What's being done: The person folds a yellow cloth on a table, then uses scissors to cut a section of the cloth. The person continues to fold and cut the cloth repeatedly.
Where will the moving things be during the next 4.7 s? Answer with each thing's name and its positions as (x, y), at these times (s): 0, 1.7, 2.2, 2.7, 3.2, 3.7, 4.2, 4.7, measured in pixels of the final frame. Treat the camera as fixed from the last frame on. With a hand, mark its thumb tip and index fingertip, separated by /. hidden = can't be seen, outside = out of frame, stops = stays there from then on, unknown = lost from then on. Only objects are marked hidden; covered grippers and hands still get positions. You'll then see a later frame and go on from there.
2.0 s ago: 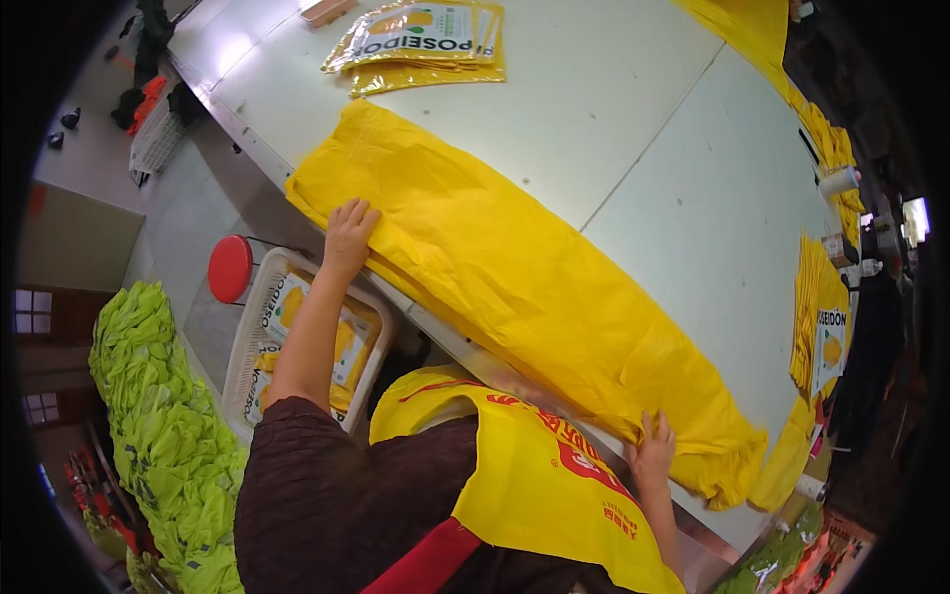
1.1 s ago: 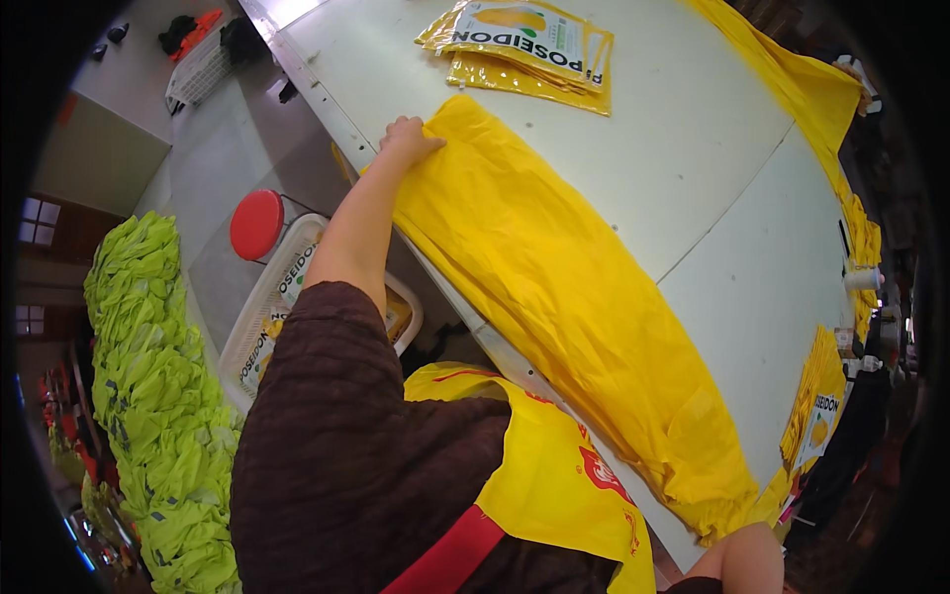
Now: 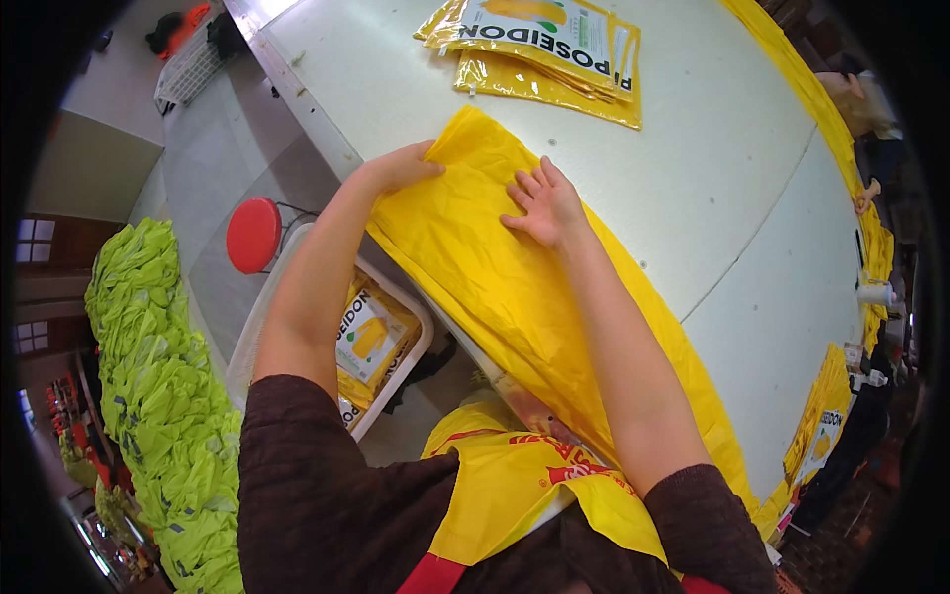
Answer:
yellow raincoat: (572, 319) (686, 434) (701, 460) (691, 463) (689, 459) (675, 458) (678, 451) (686, 459)
left hand: (442, 171)/(446, 153) (604, 485)/(607, 481) (639, 391)/(643, 377) (641, 401)/(641, 386) (650, 479)/(650, 463) (673, 438)/(703, 399) (662, 389)/(684, 349) (699, 407)/(693, 389)
right hand: (545, 157)/(531, 172) (550, 211)/(543, 209) (755, 489)/(757, 468) (724, 506)/(728, 497) (729, 505)/(752, 501) (695, 466)/(723, 464) (708, 474)/(731, 478) (694, 438)/(700, 422)

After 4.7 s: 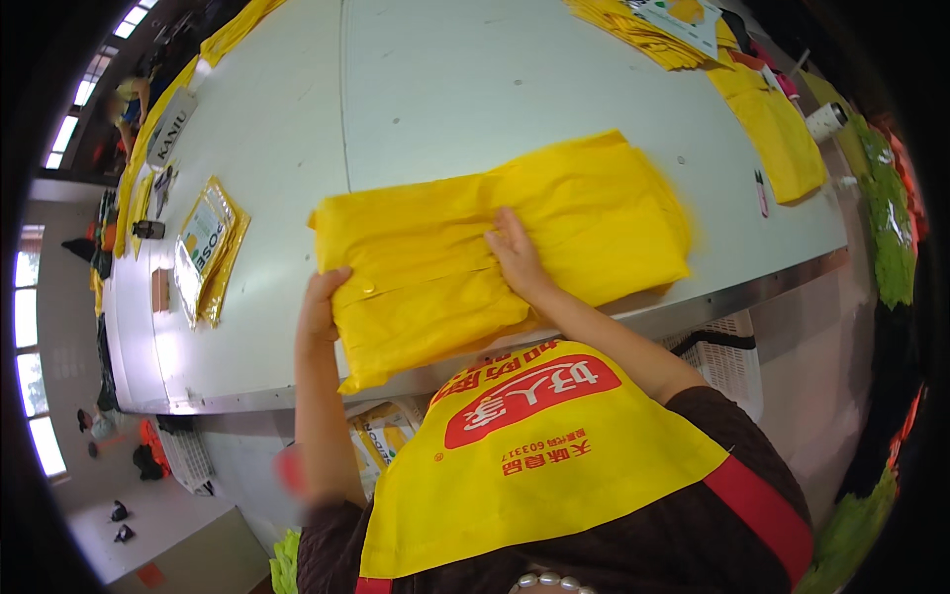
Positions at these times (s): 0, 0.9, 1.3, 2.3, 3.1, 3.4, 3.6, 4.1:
yellow raincoat: (502, 252) (574, 228) (560, 226) (472, 280) (440, 287) (478, 272) (537, 241) (565, 240)
left hand: (345, 272)/(360, 259) (582, 249)/(567, 202) (571, 281)/(555, 227) (480, 340)/(483, 321) (460, 319)/(467, 286) (335, 260)/(330, 243) (206, 304)/(196, 296) (191, 314)/(191, 312)
right hand: (488, 233)/(498, 209) (560, 335)/(552, 322) (644, 234)/(629, 226) (498, 279)/(493, 250) (459, 337)/(449, 276) (493, 299)/(487, 255) (538, 257)/(537, 222) (563, 244)/(572, 211)

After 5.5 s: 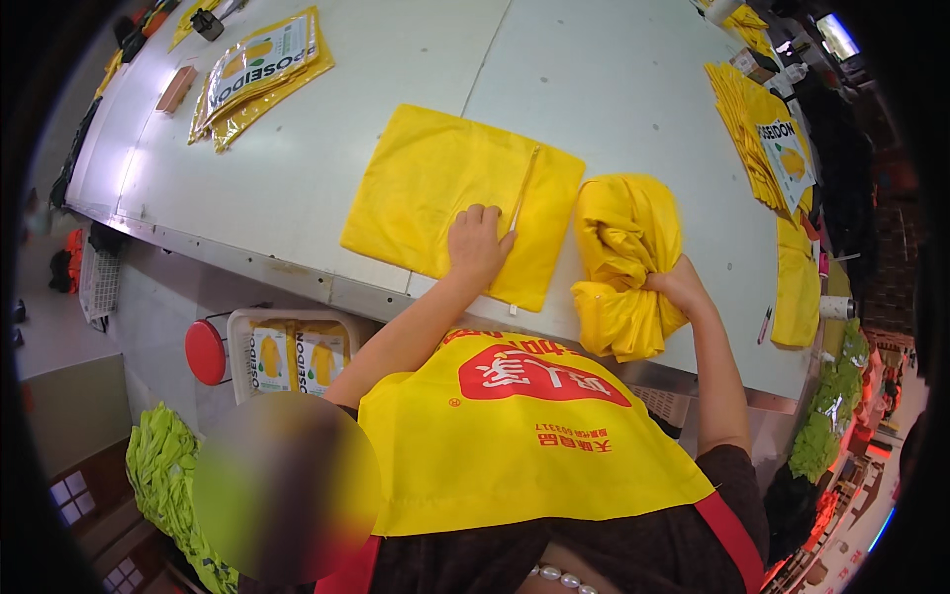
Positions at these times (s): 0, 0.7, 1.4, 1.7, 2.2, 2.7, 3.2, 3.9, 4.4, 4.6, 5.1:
yellow raincoat: (626, 267) (547, 266) (556, 255) (560, 274) (555, 274) (541, 265) (537, 236) (556, 236) (524, 245) (539, 217) (528, 215)
yellow POSEIDON packaging bag: (463, 200) (449, 170) (494, 113) (544, 109) (548, 177) (554, 181) (527, 172) (525, 169) (490, 165) (485, 153) (473, 165)
left hand: (507, 230)/(499, 217) (459, 216)/(456, 215) (484, 274)/(496, 248) (510, 261)/(481, 211) (471, 296)/(471, 277) (471, 272)/(468, 252) (528, 294)/(520, 285) (541, 220)/(537, 201) (518, 198)/(508, 194) (527, 196)/(508, 195) (497, 200)/(478, 205)
right hand: (642, 278)/(643, 255) (579, 267)/(577, 246) (580, 238)/(566, 201) (583, 238)/(555, 198) (570, 227)/(570, 202) (594, 210)/(581, 190) (555, 152)/(560, 133) (569, 246)/(564, 235) (501, 222)/(495, 190) (505, 165)/(501, 146) (419, 218)/(413, 192)

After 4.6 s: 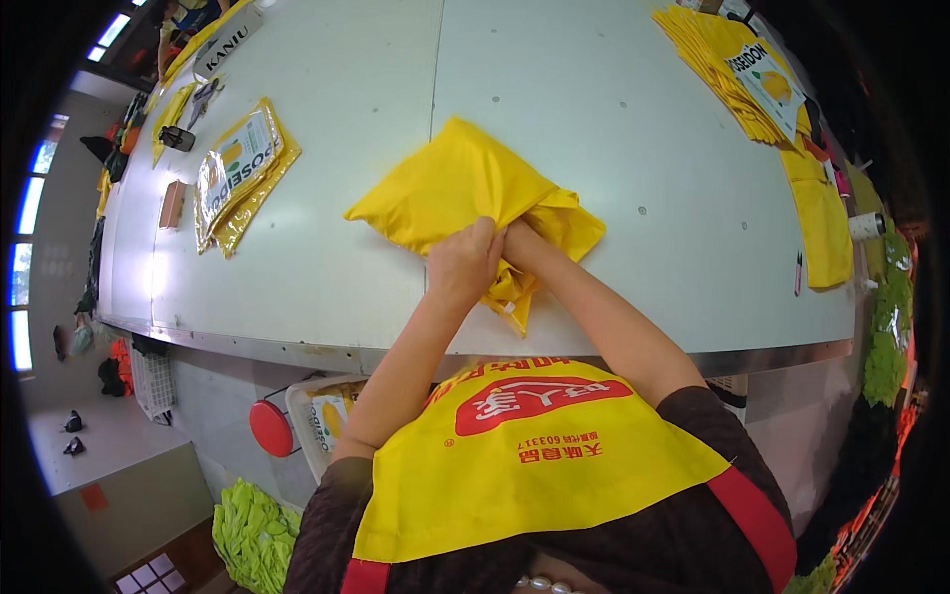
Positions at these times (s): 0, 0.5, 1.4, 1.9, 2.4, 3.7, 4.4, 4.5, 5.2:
yellow raincoat: (527, 245) (519, 243) hidden hidden (479, 293) (474, 264) (448, 295) stops
yellow POSEIDON packaging bag: (460, 196) (453, 208) (441, 208) (441, 204) (460, 220) (459, 219) (453, 221) (452, 224) (456, 230)
left hand: (504, 232)/(485, 237) (480, 242)/(463, 254) (496, 255)/(483, 259) (487, 253)/(475, 252) (431, 310)/(413, 270) (481, 316)/(468, 298) (444, 326)/(420, 327) (441, 324)/(415, 322) (440, 330)/(424, 317)
right hand: (477, 207)/(470, 187) (416, 279)/(405, 255) unknown

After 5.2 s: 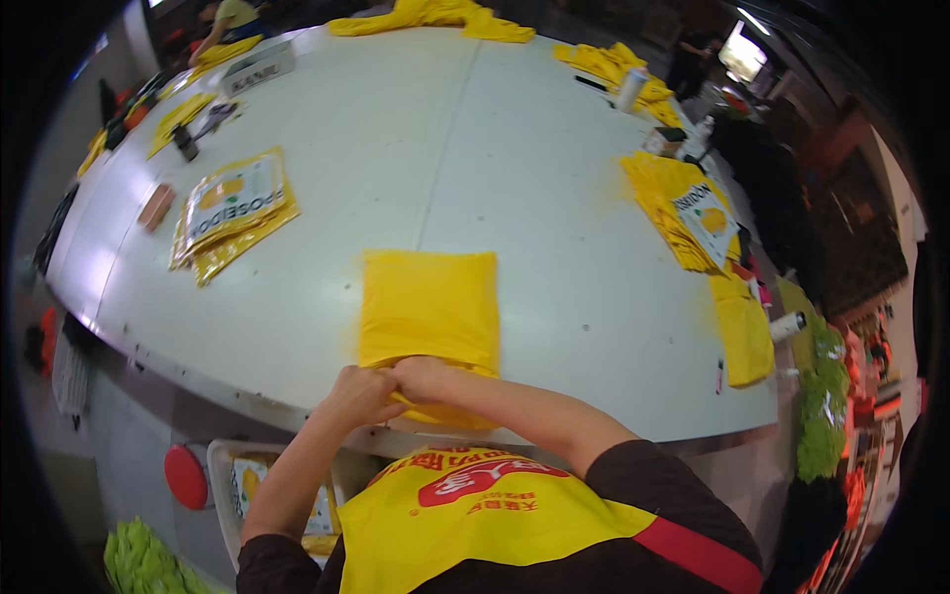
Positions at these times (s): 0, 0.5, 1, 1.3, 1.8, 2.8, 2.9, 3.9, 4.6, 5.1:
yellow POSEIDON packaging bag: (429, 324) (427, 328) (419, 324) (426, 327) (427, 326) (441, 329) (437, 333) (445, 340) (409, 375) (401, 382)
left hand: (402, 408)/(388, 395) (461, 424)/(454, 422) (496, 391)/(495, 392) (489, 386)/(489, 384) (487, 377)/(484, 373) (412, 365)/(391, 348) (401, 367)/(383, 356) (423, 376)/(420, 364) (446, 416)/(419, 388) (361, 442)/(342, 437)
right hand: (396, 392)/(385, 380) (465, 380)/(455, 369) (477, 366)/(459, 328) (473, 347)/(456, 329) (501, 363)/(503, 356) (525, 354)/(531, 359) (518, 354)/(527, 357) (458, 428)/(447, 403) (500, 338)/(497, 338) (478, 396)/(475, 366)

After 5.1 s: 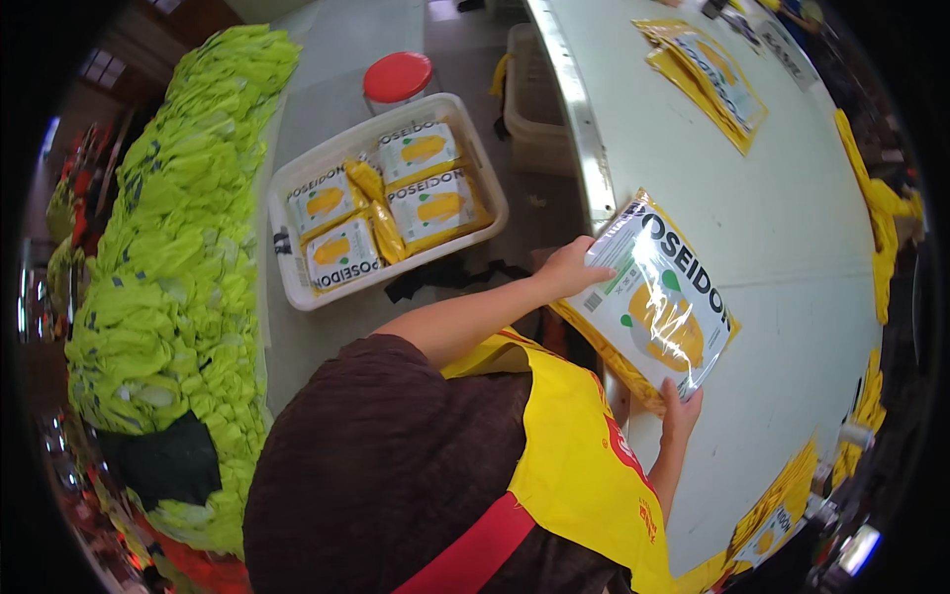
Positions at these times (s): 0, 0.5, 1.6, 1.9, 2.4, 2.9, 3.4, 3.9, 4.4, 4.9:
yellow POSEIDON packaging bag: (653, 300) (429, 186) (493, 219) hidden hidden hidden hidden hidden hidden hidden
yellow raincoat: hidden hidden (515, 462) (515, 462) (513, 467) (516, 486) outside (551, 560) (630, 284) (562, 330)
left hand: (608, 274)/(595, 249) (357, 195)/(358, 205) (549, 296)/(559, 292) (601, 475)/(621, 479) (608, 511)/(655, 504) (611, 509)/(657, 499) (574, 521)/(603, 527) (547, 555)/(562, 548) (561, 331)/(673, 329) (557, 241)/(642, 205)
right hand: (667, 381)/(685, 370) (482, 218)/(490, 192) (501, 386)/(502, 387) (446, 439)/(446, 438) (450, 447)/(444, 450) (478, 495)/(477, 489) outside outside outside outside/(586, 591)

